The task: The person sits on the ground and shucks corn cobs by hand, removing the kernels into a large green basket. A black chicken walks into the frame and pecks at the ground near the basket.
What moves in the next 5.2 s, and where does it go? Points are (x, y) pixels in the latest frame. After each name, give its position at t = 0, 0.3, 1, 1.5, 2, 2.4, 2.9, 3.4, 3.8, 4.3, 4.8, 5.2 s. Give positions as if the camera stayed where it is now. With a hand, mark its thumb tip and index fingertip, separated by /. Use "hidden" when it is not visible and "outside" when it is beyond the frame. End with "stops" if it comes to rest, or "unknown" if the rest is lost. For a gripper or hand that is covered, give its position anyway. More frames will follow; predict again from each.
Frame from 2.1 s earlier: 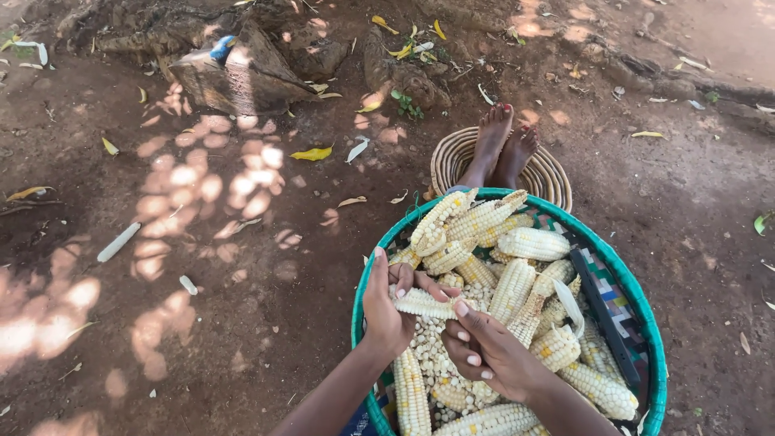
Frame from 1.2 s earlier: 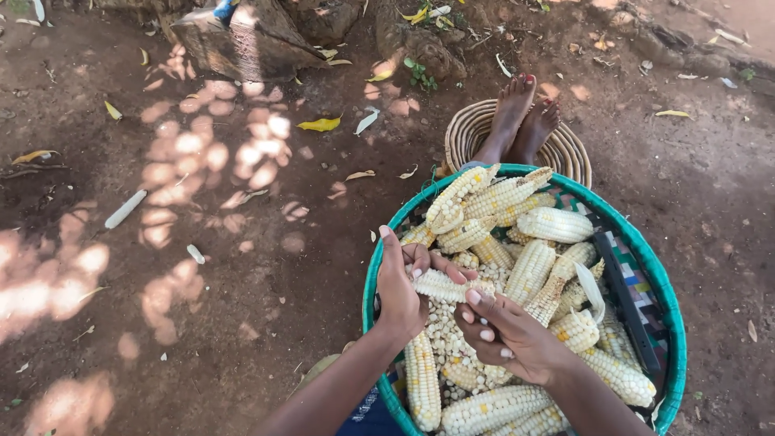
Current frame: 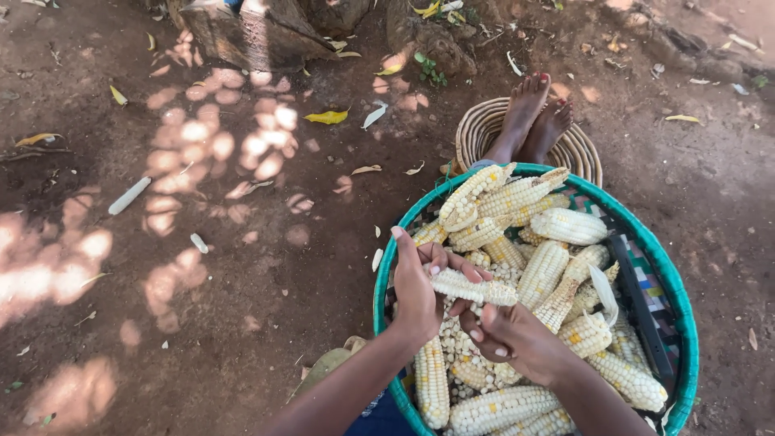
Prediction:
thin, mostly shelled corn cob: (472, 288) (477, 294) (499, 291) (498, 307) (492, 300) (497, 302) (492, 297) (492, 287) (485, 286) (488, 281) (359, 217) (371, 237)
left hand: (397, 229)/(434, 275) (405, 233)/(440, 282) (445, 237)/(467, 286) (471, 259)/(541, 307) (455, 242)/(522, 313) (445, 236)/(509, 310) (452, 250)/(496, 309) (453, 251)/(520, 271) (431, 232)/(506, 270) (434, 246)/(510, 249) (340, 196)/(350, 223) (360, 200)/(380, 223)
right hand: (487, 310)/(447, 323) (477, 297)/(468, 329) (498, 279)/(473, 276) (487, 293)/(499, 346) (482, 299)/(487, 336) (469, 328)/(477, 356) (474, 306)/(475, 326) (473, 310)/(486, 339) (458, 327)/(464, 332) (469, 310)/(476, 332) (545, 270)/(535, 313) (559, 231)/(555, 223)

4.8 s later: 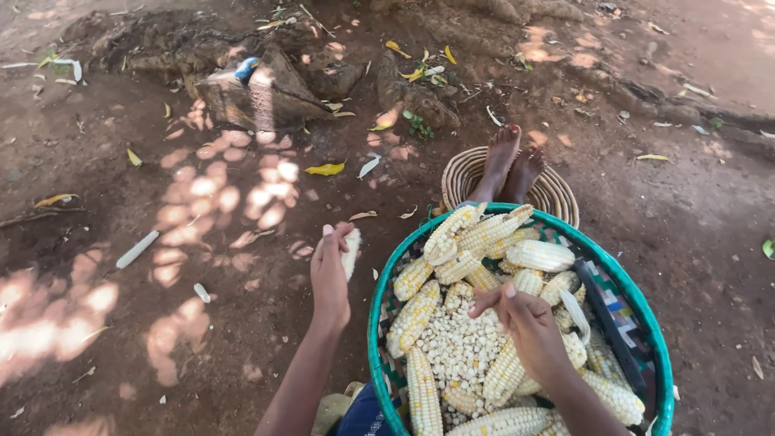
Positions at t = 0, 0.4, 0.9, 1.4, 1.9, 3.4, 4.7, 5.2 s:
thin, mostly shelled corn cob: (350, 253) (361, 271) hidden hidden hidden hidden hidden hidden
plump white corn cob: (540, 256) (532, 254) (522, 245) (482, 301) (475, 335) (464, 328) (475, 342) (470, 335)
left hand: (333, 235)/(342, 258) (350, 239)/(369, 258) (400, 251)/(398, 235) (504, 335)/(488, 273) (496, 346)/(496, 352) (469, 311)/(495, 337) (489, 322)/(483, 294) (462, 303)/(491, 313)
right hand: (511, 291)/(507, 331) (523, 257)/(520, 251) (508, 257)/(512, 235) (498, 264)/(476, 259) (488, 282)/(447, 284) (480, 283)/(456, 277) (480, 282)/(472, 293) (493, 272)/(458, 284)

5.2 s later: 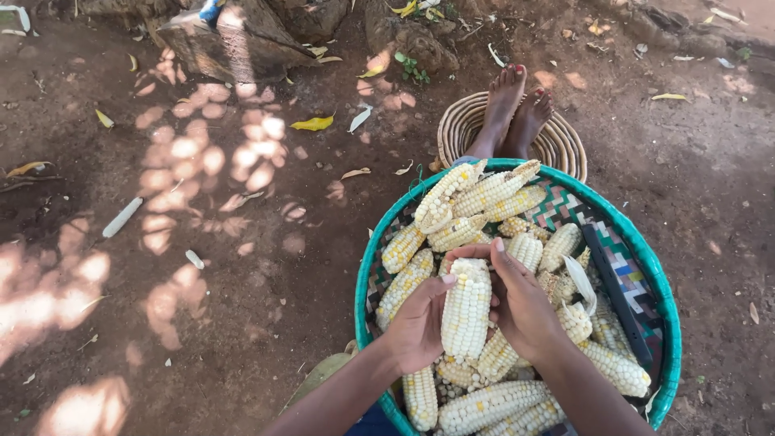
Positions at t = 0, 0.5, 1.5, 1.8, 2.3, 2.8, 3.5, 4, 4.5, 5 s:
plump white corn cob: (466, 309) (449, 309) (455, 316) (454, 319) (466, 314) (462, 319) (469, 318) (456, 324) stops
left hand: (457, 278)/(489, 286) (449, 272)/(474, 280) (462, 276)/(484, 291) (468, 276)/(471, 267) (453, 267)/(485, 273) (471, 287)/(476, 269) (453, 268)/(489, 276) (472, 282)/(478, 289) (474, 294)/(477, 273) (467, 283)/(479, 277)
right hand: (492, 243)/(453, 256) (477, 249)/(446, 251) (491, 253)/(447, 257) (489, 253)/(444, 259) (492, 250)/(443, 260) (517, 240)/(456, 251) (506, 241)/(452, 258) stops

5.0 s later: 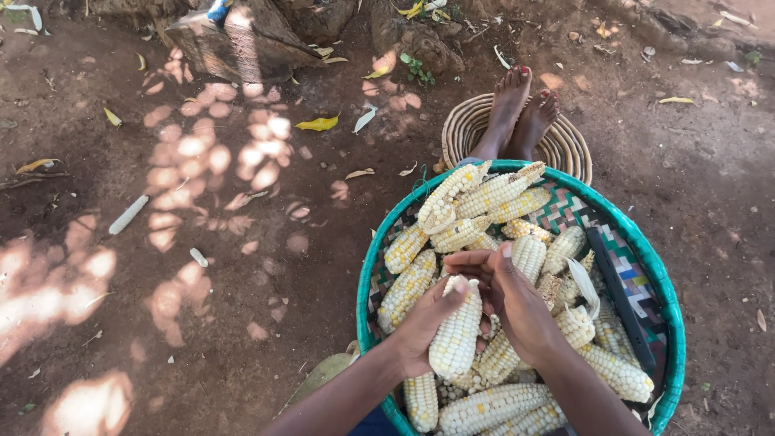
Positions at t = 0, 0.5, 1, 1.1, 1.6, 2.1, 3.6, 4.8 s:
plump white corn cob: (455, 327) (459, 330) (460, 321) (458, 320) (465, 320) (460, 329) (462, 311) (451, 295)
left hand: (467, 286)/(480, 280) (458, 272)/(486, 298) (476, 293)/(477, 281) (473, 291)/(474, 279) (453, 259)/(495, 277) (481, 295)/(482, 273) (468, 288)/(474, 269) (438, 267)/(466, 250)
right hand: (505, 248)/(451, 262) (504, 248)/(449, 264) (500, 246)/(448, 263) (501, 246)/(447, 261) (501, 247)/(451, 264) (507, 245)/(453, 259) (503, 246)/(454, 253) (452, 288)/(448, 252)

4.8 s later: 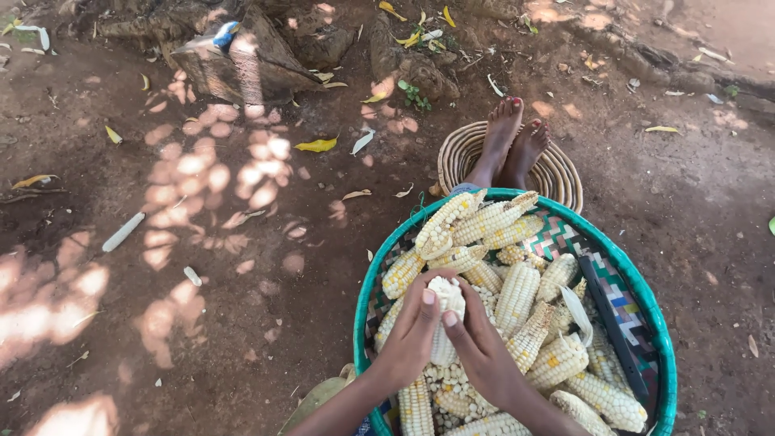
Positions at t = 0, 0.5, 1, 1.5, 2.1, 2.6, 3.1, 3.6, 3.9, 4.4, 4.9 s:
plump white corn cob: (444, 320) (447, 318) (467, 322) (451, 324) (460, 328) (447, 326) (463, 338) (451, 333) (461, 339) (447, 325) (442, 327)
left hand: (432, 292)/(459, 275) (436, 294)/(441, 254) (442, 302)/(451, 265) (447, 299)/(444, 254) (446, 303)/(448, 258) (433, 293)/(439, 255) (449, 307)/(457, 266) (426, 291)/(446, 267) (439, 300)/(465, 286) (431, 296)/(444, 284) (429, 282)/(446, 270)
right hand: (446, 313)/(442, 277) (472, 309)/(445, 310) (469, 302)/(478, 284) (470, 296)/(439, 279) (455, 303)/(452, 281) (453, 308)/(434, 286) (457, 302)/(458, 293) (444, 318)/(451, 293) (459, 303)/(465, 303) (445, 311)/(457, 286) (439, 312)/(432, 280)

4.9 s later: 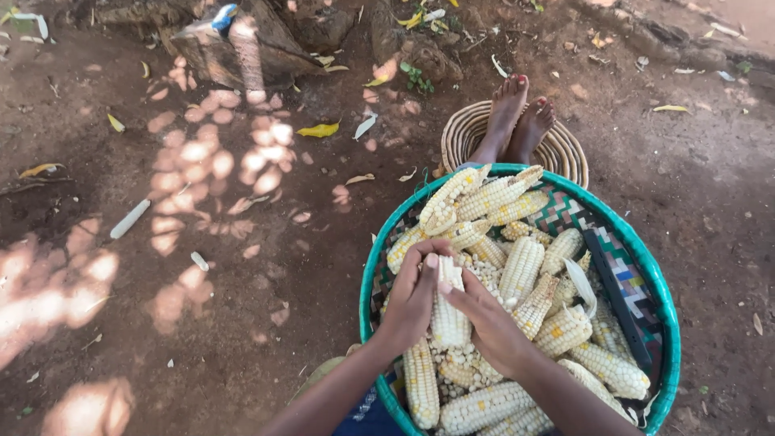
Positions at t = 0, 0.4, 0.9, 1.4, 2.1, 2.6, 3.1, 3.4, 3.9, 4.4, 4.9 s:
plump white corn cob: (448, 302) (452, 303) (446, 294) (462, 301) (460, 277) (454, 280) (460, 280) (464, 285) (461, 281) (466, 285) (379, 325)
left hand: (435, 257)/(452, 246) (440, 259)/(461, 244) (428, 251)/(452, 238) (451, 265)/(458, 237) (450, 268)/(453, 233) (442, 271)/(445, 238) (452, 269)/(451, 235) (460, 271)/(455, 242) (451, 264)/(455, 238) (457, 289)/(455, 240) (359, 327)/(351, 291)
right hand: (445, 286)/(438, 258) (464, 317)/(452, 264) (459, 294)/(458, 269) (475, 258)/(461, 256) (457, 269)/(461, 239) (472, 274)/(455, 251) (465, 269)/(454, 246) (466, 259)/(454, 247) (471, 265)/(456, 242) (463, 274)/(468, 233) (377, 316)/(369, 292)

